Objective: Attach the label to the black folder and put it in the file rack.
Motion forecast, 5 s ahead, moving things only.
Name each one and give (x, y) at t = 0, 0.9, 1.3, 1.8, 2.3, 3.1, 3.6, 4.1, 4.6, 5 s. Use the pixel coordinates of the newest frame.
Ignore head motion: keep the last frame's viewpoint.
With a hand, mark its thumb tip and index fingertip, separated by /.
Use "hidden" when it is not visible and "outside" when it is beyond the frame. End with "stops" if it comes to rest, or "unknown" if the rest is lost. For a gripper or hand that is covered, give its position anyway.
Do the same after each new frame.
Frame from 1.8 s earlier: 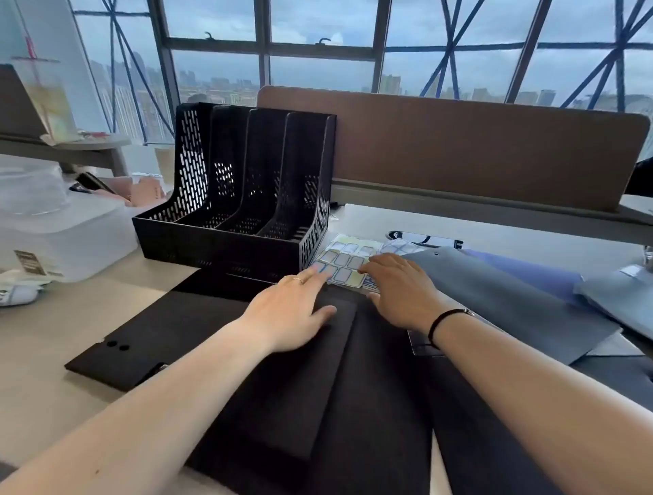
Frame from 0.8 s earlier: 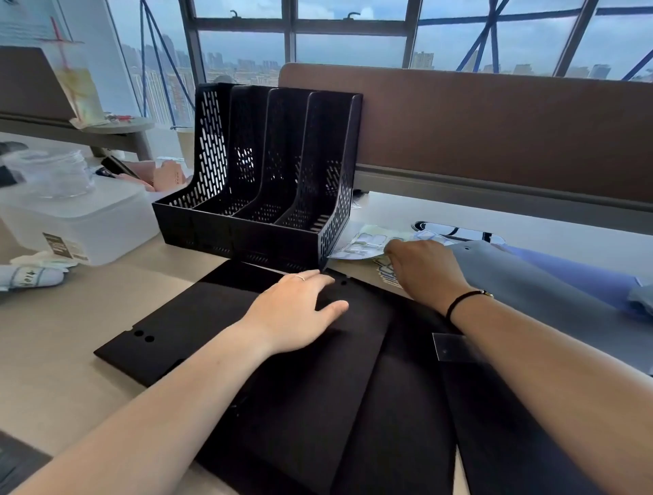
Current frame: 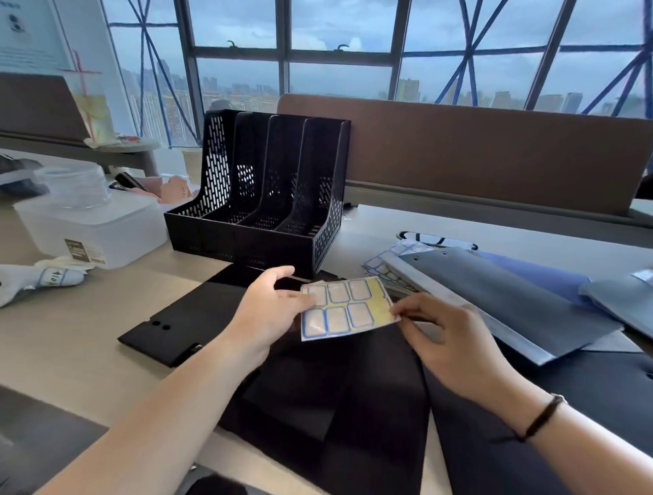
yellow label sheet: (345, 306) (300, 319) (279, 318) (210, 288) (127, 298) (119, 303) stops
black clip folder: (260, 357) (260, 357) (260, 357) (260, 357) (260, 357) (304, 364) (318, 433) (307, 403) stops
white blue-bordered label: hidden (281, 276) (270, 267) (287, 240) (241, 292) (342, 280) (343, 348) (359, 313) (358, 302) (363, 304)
left hand: (321, 293)/(299, 271) (277, 328)/(270, 267) (259, 311)/(254, 268) (185, 296)/(164, 255) (116, 303)/(96, 280) (276, 392)/(275, 335) (313, 380)/(310, 326) (338, 299)/(335, 326) (360, 293)/(351, 307) (365, 293)/(357, 306)
right hand: (399, 323)/(391, 317) (285, 290)/(285, 288) (280, 265)/(282, 271) (294, 248)/(290, 251) (250, 299)/(245, 301) (345, 287)/(351, 311) (356, 365)/(370, 309) (362, 318)/(372, 288) (364, 306)/(379, 292) (370, 298)/(376, 305)

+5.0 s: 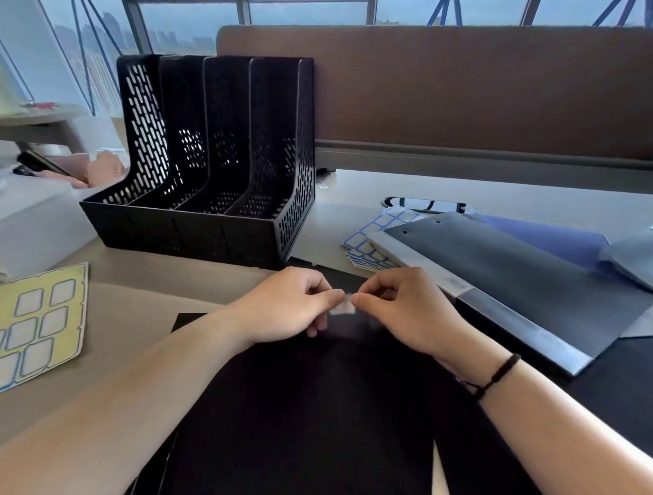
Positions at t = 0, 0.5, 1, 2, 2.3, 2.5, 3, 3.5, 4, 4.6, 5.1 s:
white blue-bordered label: (343, 305) (344, 307) (343, 318) (349, 328) (351, 331) (351, 332) (351, 332) (340, 330) (348, 326) (349, 329) (344, 325)
left hand: (344, 291)/(335, 308) (336, 295)/(333, 310) (340, 299)/(333, 317) (344, 319)/(336, 313) (342, 321)/(335, 307) (342, 323)/(334, 306) (343, 323)/(332, 313) (329, 320)/(321, 309) (345, 325)/(321, 316) (345, 311)/(315, 331) (350, 339)/(315, 339)
right hand: (351, 296)/(359, 305) (353, 293)/(361, 306) (357, 308)/(363, 321) (358, 316)/(365, 331) (364, 320)/(367, 332) (363, 320)/(366, 333) (364, 321)/(366, 332) (357, 311)/(355, 301) (346, 331)/(359, 318) (346, 314)/(355, 326) (345, 333)/(347, 328)

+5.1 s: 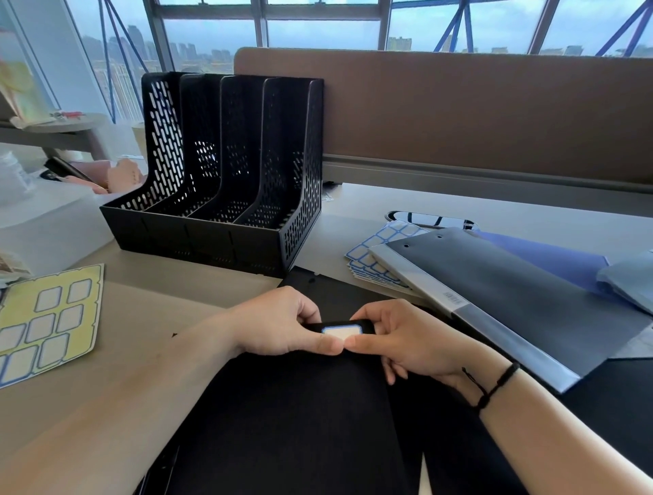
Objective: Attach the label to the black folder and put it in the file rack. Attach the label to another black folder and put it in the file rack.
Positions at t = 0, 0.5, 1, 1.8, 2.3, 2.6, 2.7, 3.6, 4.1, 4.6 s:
black clip folder: (286, 418) (286, 416) (284, 425) (274, 399) (196, 285) (65, 147) (14, 95) (130, 130) (139, 131) (139, 131)
white blue-bordered label: (342, 333) (343, 334) (342, 333) (304, 243) (260, 139) outside outside (144, 51) (171, 57) (171, 57)
left hand: (346, 346)/(313, 345) (345, 320)/(311, 337) (348, 339)/(311, 340) (241, 267)/(207, 221) (105, 281)/(125, 287) outside outside (116, 159)/(107, 148) (91, 151)/(54, 123) (276, 317)/(272, 284)
right hand: (342, 340)/(345, 336) (344, 313)/(351, 338) (340, 318)/(349, 336) (332, 310)/(312, 307) (262, 186)/(259, 188) (155, 153)/(175, 126) (95, 163)/(120, 130) (132, 204)/(143, 164) (130, 186)/(143, 139) (306, 296)/(319, 227)

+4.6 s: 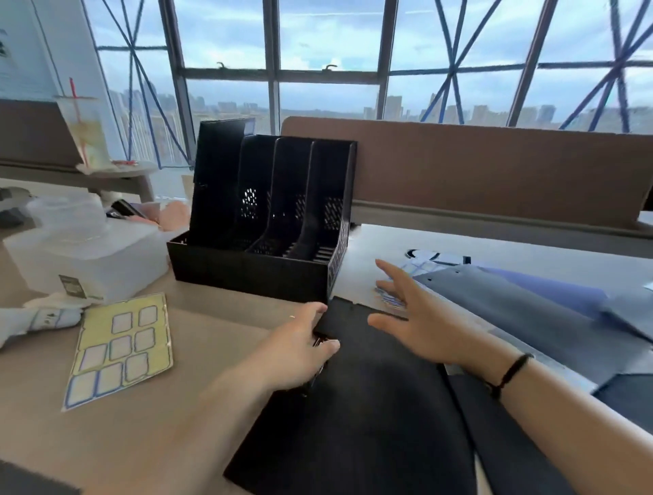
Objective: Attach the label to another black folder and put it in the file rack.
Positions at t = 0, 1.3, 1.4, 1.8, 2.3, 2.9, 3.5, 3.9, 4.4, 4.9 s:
black clip folder: (362, 408) (301, 456) (303, 448) (308, 408) stops
white blue-bordered label: (93, 357) (93, 357) (93, 357) (93, 357) (90, 359) (94, 342) (174, 304) (305, 296) (360, 297) (356, 315)
left hand: (338, 337)/(329, 310) (262, 407)/(256, 383) (250, 406)/(249, 383) (111, 349)/(109, 335) (66, 365)/(75, 334) (110, 355)/(71, 327) (119, 344)/(112, 352) (300, 288)/(303, 313) (355, 296)/(355, 300) (342, 311)/(347, 313)
right hand: (367, 318)/(373, 261) (302, 477)/(287, 405) (293, 448)/(291, 410) (170, 370)/(172, 353) (80, 366)/(93, 343) (102, 328)/(108, 336) (183, 301)/(184, 307) (305, 296)/(321, 307) (360, 296)/(375, 300) (363, 306)/(371, 317)

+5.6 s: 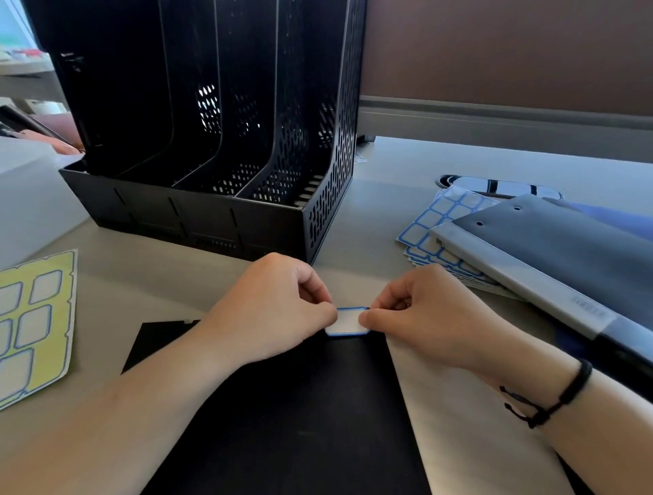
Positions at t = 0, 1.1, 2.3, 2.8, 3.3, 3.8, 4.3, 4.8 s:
black clip folder: (291, 421) (291, 421) (291, 421) (291, 421) (291, 421) (280, 420) (271, 418) (273, 412)
white blue-bordered label: (348, 322) (347, 326) (344, 327) (345, 327) (345, 327) (348, 342) (344, 338) (343, 329)
left hand: (327, 310)/(332, 311) (336, 319)/(325, 313) (338, 318)/(306, 308) (338, 308)/(298, 306) (334, 328)/(303, 311) (338, 383)/(299, 318) (330, 377)/(284, 319) (328, 369)/(275, 315)
right hand: (359, 314)/(370, 326) (357, 315)/(376, 323) (348, 322)/(367, 305) (355, 307)/(372, 307) (367, 300)/(375, 307) (318, 363)/(354, 314) (331, 303)/(369, 316) (349, 299)/(387, 328)

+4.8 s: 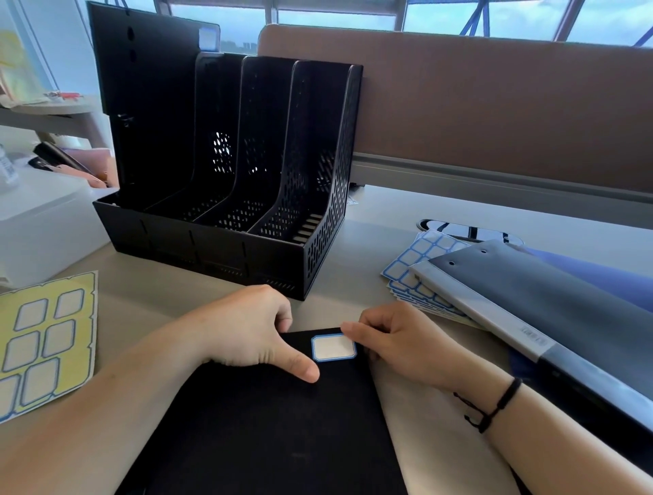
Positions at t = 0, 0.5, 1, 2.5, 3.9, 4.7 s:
black clip folder: (267, 426) (274, 423) (274, 424) (278, 426) (278, 426) (272, 369)
white blue-bordered label: (334, 347) (333, 342) (335, 349) (336, 352) (335, 352) (313, 234)
left hand: (321, 380)/(277, 334) (336, 359)/(314, 342) (333, 341)/(293, 354) (339, 342)/(272, 341) (337, 338)/(274, 342) (213, 282)/(180, 212)
right hand: (339, 322)/(371, 349) (333, 343)/(364, 332) (335, 340)/(346, 351) (332, 335)/(342, 354) (332, 336)/(339, 350) (335, 282)/(322, 269)

